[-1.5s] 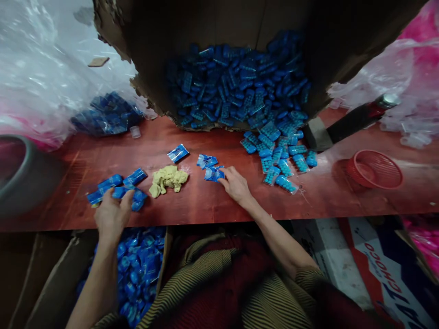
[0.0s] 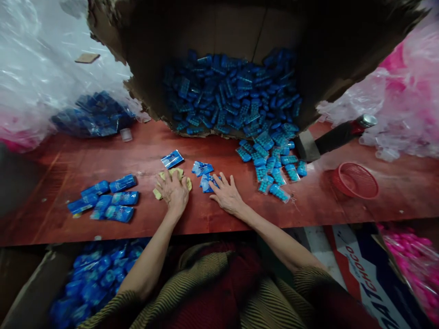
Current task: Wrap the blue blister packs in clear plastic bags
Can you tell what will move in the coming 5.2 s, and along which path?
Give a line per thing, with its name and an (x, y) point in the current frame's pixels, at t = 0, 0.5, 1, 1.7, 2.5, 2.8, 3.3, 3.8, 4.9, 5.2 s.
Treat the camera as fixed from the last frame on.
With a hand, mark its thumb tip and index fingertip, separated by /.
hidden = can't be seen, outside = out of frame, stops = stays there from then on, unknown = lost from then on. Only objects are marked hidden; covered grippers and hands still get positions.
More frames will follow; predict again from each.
blue blister pack: (261, 173) (261, 173) (261, 173) (261, 173) (256, 170) (254, 169) (247, 181) (239, 183) (232, 197) (223, 198)
left hand: (186, 177)/(179, 171) (200, 195)/(198, 186) (206, 194)/(200, 186) (210, 190)/(208, 194) (215, 193)/(213, 196) (212, 191)/(211, 198) (207, 192)/(209, 198) (208, 191)/(208, 198) (208, 192)/(206, 198) (211, 191)/(211, 194)
right hand: (211, 195)/(208, 182) (213, 189)/(210, 182) (215, 187)/(213, 186) (212, 189)/(211, 193) (246, 175)/(248, 170) (247, 175)/(251, 164) (245, 174)/(242, 170) (244, 176)/(241, 171) (236, 195)/(239, 190) (225, 206)/(225, 198)

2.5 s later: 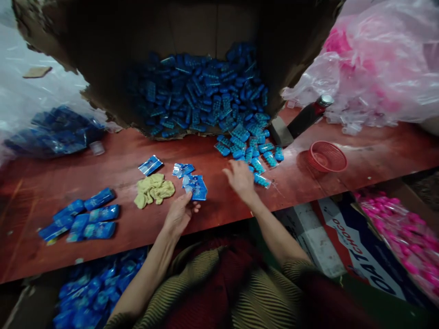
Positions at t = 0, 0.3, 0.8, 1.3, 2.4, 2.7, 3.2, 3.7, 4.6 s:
blue blister pack: (235, 163) (233, 162) (227, 175) (217, 178) (210, 192) (203, 195) (198, 200) (202, 200) (205, 199)
blue printed plastic sleeve: (192, 185) (190, 186) (191, 187) (192, 188) (193, 193) (195, 191) (194, 196) (200, 197) (203, 198)
left hand: (195, 191)/(194, 196) (193, 191)/(193, 197) (190, 192)/(191, 198) (189, 191)/(191, 198) (187, 192)/(187, 198) (191, 191)/(193, 193) (195, 194)/(197, 191) (201, 199)/(208, 193) (206, 198)/(211, 198)
right hand: (225, 169)/(228, 164) (229, 169)/(231, 158) (224, 168)/(222, 165) (222, 170)/(219, 166) (215, 190)/(219, 185) (207, 203)/(206, 195) (202, 208)/(204, 184) (202, 218)/(199, 181) (204, 211)/(200, 185)

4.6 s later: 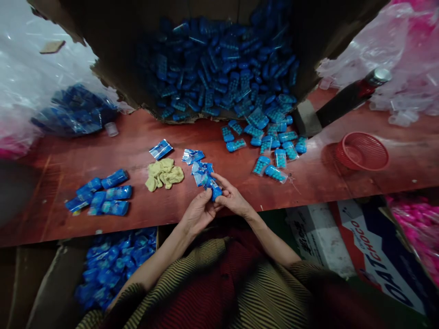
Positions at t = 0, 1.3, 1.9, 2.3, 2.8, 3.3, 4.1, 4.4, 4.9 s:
blue blister pack: (213, 189) (122, 183) stops
blue printed plastic sleeve: (212, 187) (122, 183) stops
left hand: (215, 188)/(220, 189) (172, 175)/(163, 166) (194, 181)/(190, 178) (190, 181)/(188, 177) (194, 180)/(187, 175) (199, 174)/(198, 180) (198, 178)/(196, 181) (201, 180)/(198, 181) (196, 183)/(190, 179)
right hand: (212, 201)/(209, 174) (206, 177)/(203, 173) (207, 179)/(205, 176) (203, 178)/(203, 170) (207, 175)/(204, 173) (204, 170)/(203, 177) (200, 173)/(200, 179) (204, 170)/(207, 180) (202, 168)/(204, 178)

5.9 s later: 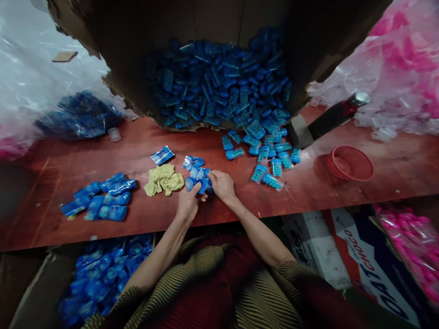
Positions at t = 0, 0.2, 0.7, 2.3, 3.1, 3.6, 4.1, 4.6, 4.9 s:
blue blister pack: (259, 174) (259, 174) (259, 174) (259, 174) (259, 174) (242, 168) (229, 164) (219, 176) (211, 189)
blue blister pack: (276, 167) (276, 167) (276, 167) (276, 167) (278, 163) (251, 158) stops
left hand: (204, 183)/(199, 186) (201, 180)/(197, 182) (202, 177)/(198, 177) unknown
right hand: (210, 173)/(207, 178) (204, 167)/(201, 173) (208, 172)/(207, 167) (207, 175)/(205, 181) (260, 172)/(265, 166) (241, 170)/(243, 161) (232, 165)/(228, 161) (216, 180)/(214, 170) (211, 195)/(205, 182)

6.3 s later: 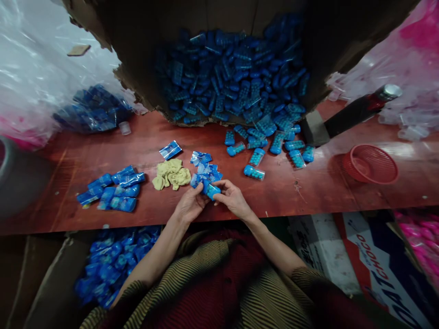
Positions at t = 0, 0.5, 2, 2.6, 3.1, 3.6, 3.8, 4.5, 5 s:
blue blister pack: (211, 190) (210, 190) (171, 185) (124, 184) stops
blue printed plastic sleeve: (202, 185) (205, 186) (169, 184) (123, 184) stops
left hand: (206, 183)/(206, 182) (207, 183)/(208, 182) (164, 183)/(178, 181) (164, 172)/(159, 165) (185, 179)/(179, 172) (185, 178)/(181, 171) (187, 174)/(185, 169) (208, 175)/(205, 177) (209, 175)/(206, 177)
right hand: (212, 194)/(213, 185) (210, 198)/(211, 184) (209, 191)/(207, 175) (170, 179)/(169, 167) (187, 177)/(180, 176) (213, 176)/(211, 176) (215, 175)/(213, 172) (209, 176)/(209, 168) (211, 175)/(214, 181)

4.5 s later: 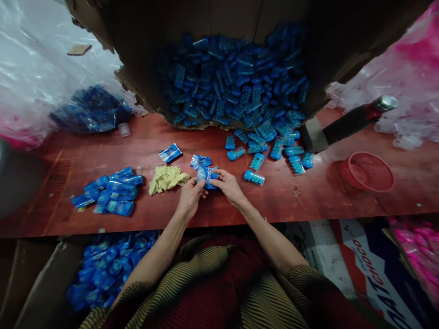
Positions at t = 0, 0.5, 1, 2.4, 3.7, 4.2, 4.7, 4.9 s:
blue blister pack: (254, 178) (254, 178) (254, 178) (227, 180) (215, 190) (214, 193) (218, 197) (220, 196)
blue printed plastic sleeve: (207, 179) (206, 182) (213, 184) (208, 182) (206, 183) (209, 188) (214, 191) (216, 192)
left hand: (208, 180)/(205, 182) (209, 180)/(206, 181) (210, 182)/(208, 186) (202, 183)/(205, 188) (208, 181)/(209, 180) (211, 186)/(213, 180) (219, 194)/(220, 190) (222, 194)/(225, 194)
right hand: (210, 181)/(209, 172) (211, 179)/(214, 186) (225, 178)/(225, 179) (232, 187)/(233, 171) (219, 193)/(217, 184) (213, 202)/(219, 177) (219, 212)/(218, 177) (219, 208)/(218, 179)

